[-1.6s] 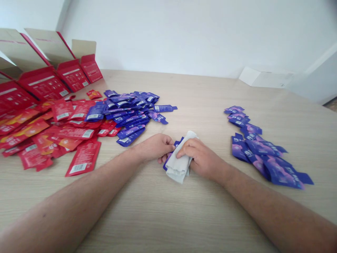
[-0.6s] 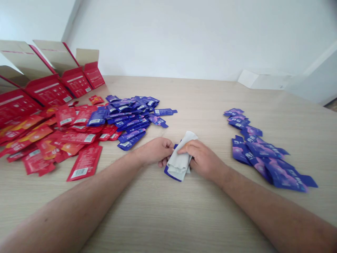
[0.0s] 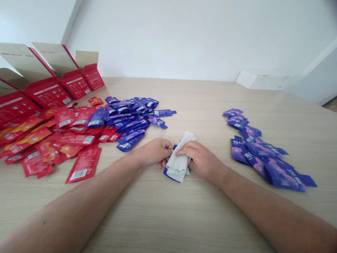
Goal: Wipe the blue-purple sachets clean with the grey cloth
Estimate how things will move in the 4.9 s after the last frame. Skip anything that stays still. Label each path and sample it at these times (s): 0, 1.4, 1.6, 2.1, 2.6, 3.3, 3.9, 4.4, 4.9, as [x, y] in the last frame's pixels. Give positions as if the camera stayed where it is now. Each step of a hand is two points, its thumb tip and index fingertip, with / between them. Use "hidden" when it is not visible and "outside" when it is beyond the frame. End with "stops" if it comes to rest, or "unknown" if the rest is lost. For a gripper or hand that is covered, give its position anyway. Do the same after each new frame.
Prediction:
folded grey cloth: [180, 158] [180, 161] [181, 157] [181, 160] [180, 155] [181, 156] [172, 173] [181, 156] [185, 151]
blue-purple sachet: [170, 167] [168, 165] [170, 168] [169, 165] [171, 170] [171, 170] [176, 146] [172, 169] [174, 166]
right hand: [188, 160]/[176, 157] [188, 161]/[177, 160] [190, 159]/[178, 156] [191, 160]/[179, 159] [190, 158]/[178, 154] [188, 158]/[177, 153] [177, 173]/[167, 171] [189, 155]/[177, 151] [191, 152]/[180, 148]

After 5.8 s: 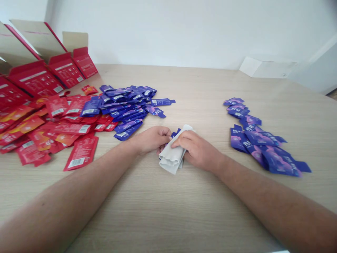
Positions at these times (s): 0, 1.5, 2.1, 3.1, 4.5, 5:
folded grey cloth: [174, 152] [194, 123] [192, 127] [175, 150] [173, 158] [180, 139]
blue-purple sachet: [174, 136] [179, 148] [169, 155] [174, 138] [168, 143] [171, 156]
left hand: [174, 140]/[171, 142] [184, 157]/[177, 148] [175, 148]/[167, 150] [172, 142]/[168, 147] [173, 140]/[169, 146] [171, 147]/[170, 149]
right hand: [184, 148]/[172, 146] [202, 125]/[198, 120] [200, 127]/[195, 122] [183, 149]/[173, 148] [183, 153]/[172, 153] [189, 141]/[179, 137]

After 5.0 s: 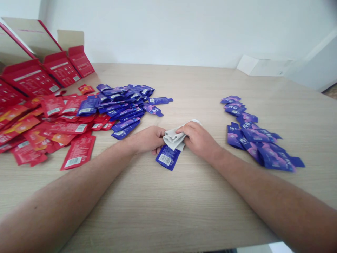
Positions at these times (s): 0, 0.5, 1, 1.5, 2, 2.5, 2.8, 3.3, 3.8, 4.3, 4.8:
folded grey cloth: [177, 137] [176, 141] [167, 156] [172, 150] [167, 158] [185, 133] [185, 134] [187, 135] [189, 137] hidden hidden
blue-purple sachet: [169, 154] [169, 156] [170, 137] [170, 135] [165, 140] [154, 115] [156, 81] hidden hidden hidden hidden
left hand: [169, 145]/[168, 147] [171, 145]/[169, 148] [171, 138]/[167, 143] [171, 137]/[167, 142] [171, 139]/[166, 143] [153, 106]/[147, 113] [150, 82]/[148, 84] [153, 103]/[152, 104] [187, 101]/[187, 102] [259, 139]/[241, 133] [247, 132]/[247, 132]
right hand: [187, 139]/[177, 135] [186, 139]/[177, 136] [177, 153]/[167, 152] [179, 151]/[170, 150] [177, 153]/[168, 153] [196, 131]/[189, 126] [197, 132]/[190, 127] [199, 133]/[190, 128] [199, 135]/[192, 131] unknown

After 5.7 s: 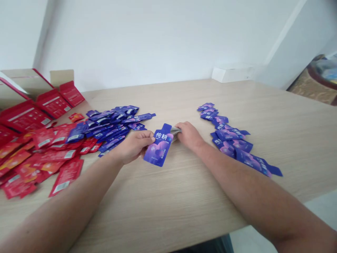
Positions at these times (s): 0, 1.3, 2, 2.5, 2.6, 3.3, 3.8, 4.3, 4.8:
folded grey cloth: [176, 131] [148, 164] [151, 157] [147, 168] [145, 171] [145, 172] [148, 163] [148, 163] [147, 169]
blue-purple sachet: [159, 146] [156, 147] [154, 164] [152, 153] [150, 156] [150, 158] [155, 147] [155, 148] [147, 162]
left hand: [157, 140]/[152, 143] [150, 152]/[150, 157] [147, 153]/[148, 158] [149, 152]/[149, 158] stops
right hand: [180, 133]/[175, 130] [156, 160]/[146, 161] [158, 155]/[149, 155] [154, 163]/[145, 165] [152, 166]/[144, 167] [152, 165]/[143, 167] [154, 162]/[144, 163] stops

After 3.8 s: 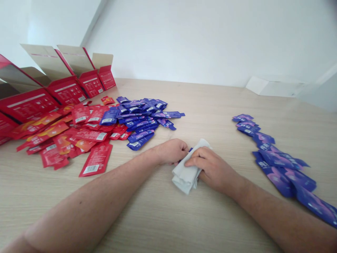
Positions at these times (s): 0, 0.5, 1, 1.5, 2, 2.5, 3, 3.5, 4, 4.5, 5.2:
folded grey cloth: [189, 169] [190, 169] [188, 175] [195, 163] [189, 173] [195, 162] [190, 171] [194, 163] [190, 172] [194, 164] [196, 162]
blue-purple sachet: [190, 150] [191, 151] [180, 164] stops

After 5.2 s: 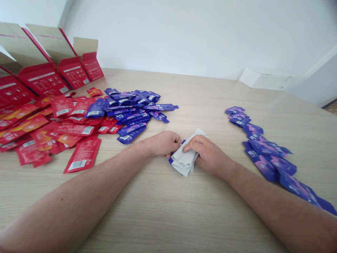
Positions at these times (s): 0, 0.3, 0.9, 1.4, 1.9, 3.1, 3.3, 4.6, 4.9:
folded grey cloth: [187, 154] [184, 157] [181, 162] [186, 155] [181, 162] [184, 158] [185, 156] [187, 152] [202, 134]
blue-purple sachet: [172, 158] [172, 155] [172, 156] [172, 159] [172, 156] [183, 143] [172, 158] [176, 160] [174, 147]
left hand: [182, 149]/[180, 153] [182, 149]/[180, 153] [182, 149]/[180, 154] [182, 148]/[180, 153] [182, 148]/[180, 153] [183, 147]/[180, 153] [183, 147]/[180, 153] [183, 148]/[180, 152] [175, 139]/[170, 143]
right hand: [192, 157]/[181, 155] [191, 158]/[182, 156] [190, 160]/[181, 159] [191, 157]/[182, 155] [190, 160]/[180, 158] [192, 158]/[182, 156] [192, 157]/[182, 155] [194, 151]/[186, 148] [205, 135]/[203, 129]

